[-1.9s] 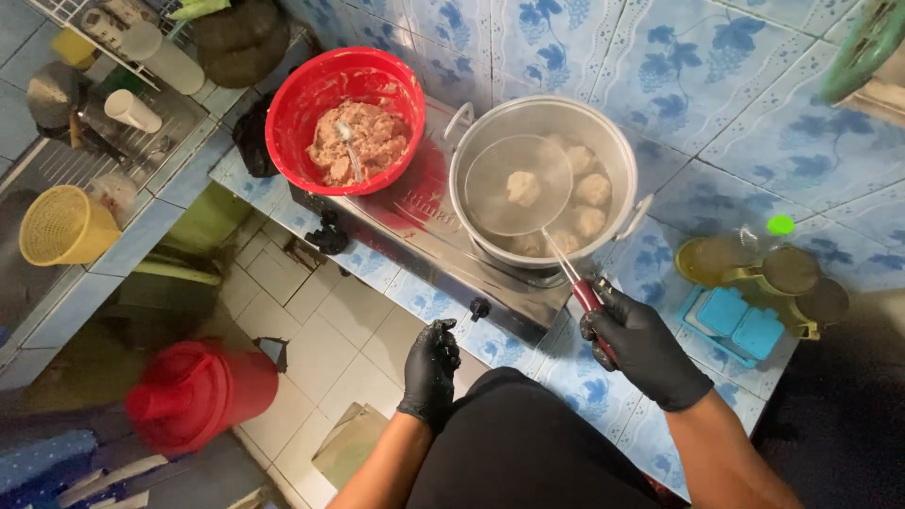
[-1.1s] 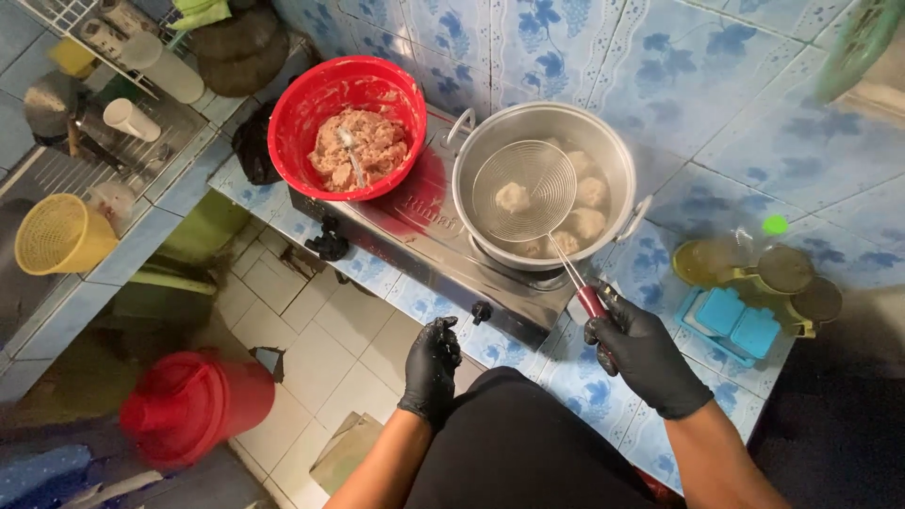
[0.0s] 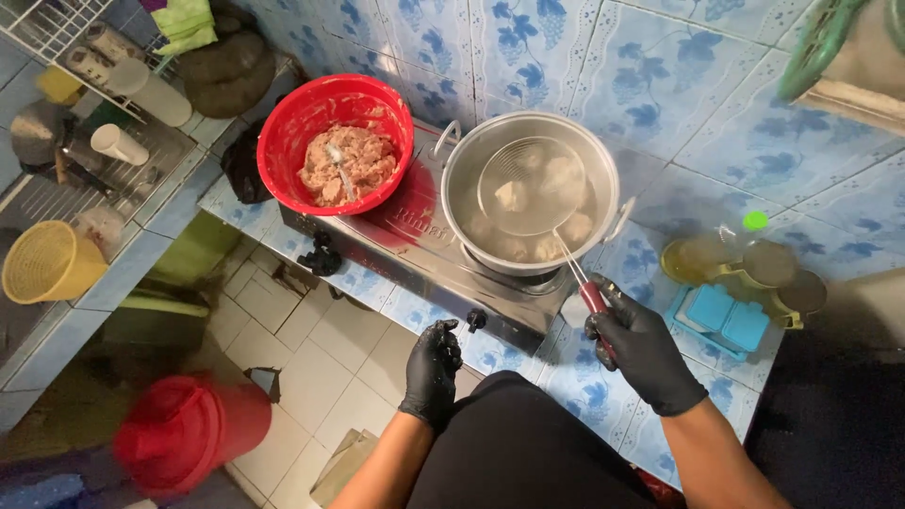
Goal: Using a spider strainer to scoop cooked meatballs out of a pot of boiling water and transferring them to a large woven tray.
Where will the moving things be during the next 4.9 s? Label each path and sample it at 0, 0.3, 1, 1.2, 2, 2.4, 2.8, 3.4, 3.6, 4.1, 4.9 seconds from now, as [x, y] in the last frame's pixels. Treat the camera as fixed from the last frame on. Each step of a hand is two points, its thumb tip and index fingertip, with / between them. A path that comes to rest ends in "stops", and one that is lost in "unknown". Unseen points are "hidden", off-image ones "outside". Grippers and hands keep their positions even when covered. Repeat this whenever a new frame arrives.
wire spider strainer with red handle: [540, 202] [535, 209] [528, 288] [526, 342] outside outside outside outside outside outside outside
pale cooked meatball: [511, 195] [504, 201] [482, 288] [470, 347] outside outside hidden outside outside outside hidden
left hand: [443, 327]/[455, 321] [443, 325]/[456, 322] [427, 353]/[437, 355] [428, 387]/[437, 391] outside outside outside outside outside outside outside
right hand: [596, 315]/[593, 282] [592, 327]/[592, 292] [550, 451]/[561, 406] outside/[548, 470] outside outside outside outside outside outside outside

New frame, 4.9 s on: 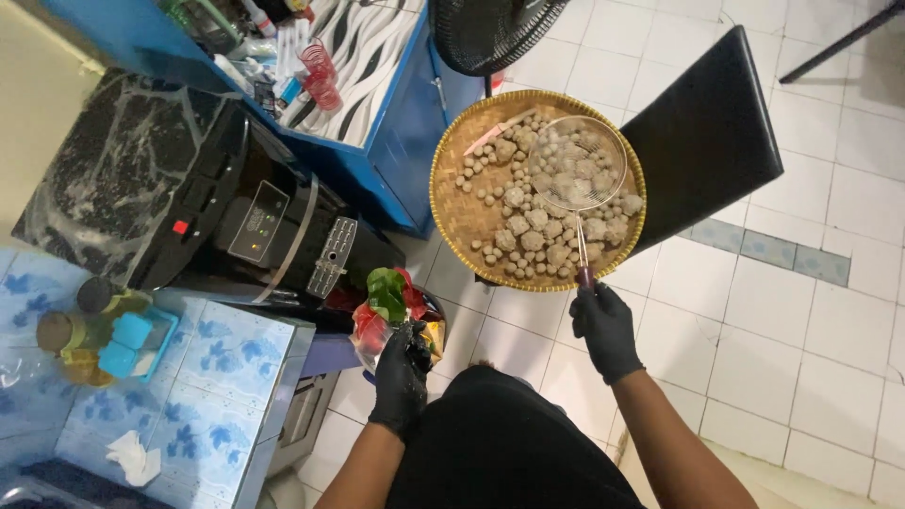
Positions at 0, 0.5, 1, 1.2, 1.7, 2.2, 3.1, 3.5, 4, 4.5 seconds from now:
wire spider strainer with red handle: [578, 180] [347, 225] [112, 461] outside outside outside outside outside outside outside
left hand: [416, 317]/[422, 317] [341, 391]/[348, 375] outside outside outside outside outside outside outside outside
right hand: [582, 290]/[580, 282] [441, 348]/[439, 355] [263, 474]/[279, 482] outside outside outside outside outside outside outside

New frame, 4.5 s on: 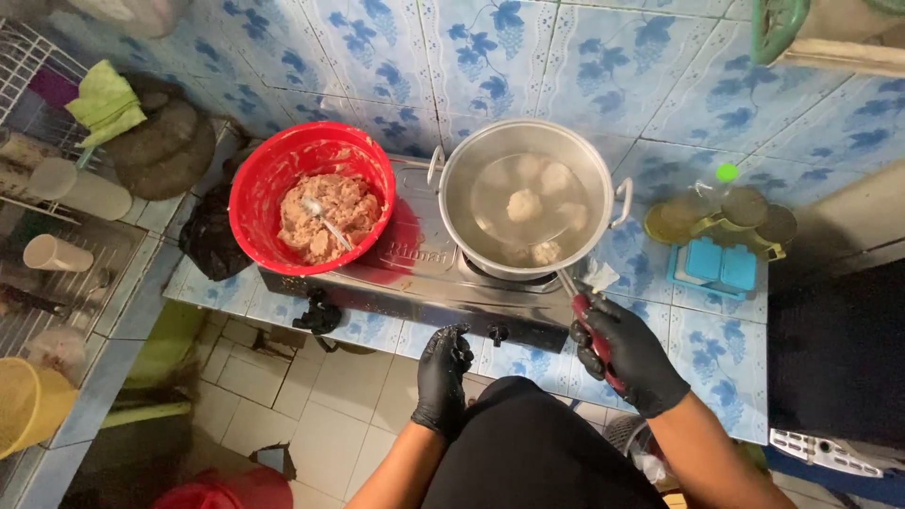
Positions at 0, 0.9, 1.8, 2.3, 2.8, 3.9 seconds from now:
wire spider strainer with red handle: [536, 223] [537, 220] [523, 238] [541, 237] [548, 223] [537, 219]
pale cooked meatball: [523, 206] [528, 162] [515, 231] [536, 211] [538, 182] [522, 181]
left hand: [456, 332]/[466, 328] [453, 341]/[462, 340] [435, 362]/[445, 361] [423, 367]/[436, 366] [425, 368]/[441, 368] [426, 374]/[442, 372]
right hand: [583, 312]/[572, 295] [578, 331]/[570, 304] [565, 349]/[562, 323] [569, 351]/[565, 321] [574, 337]/[570, 294] [561, 340]/[562, 291]

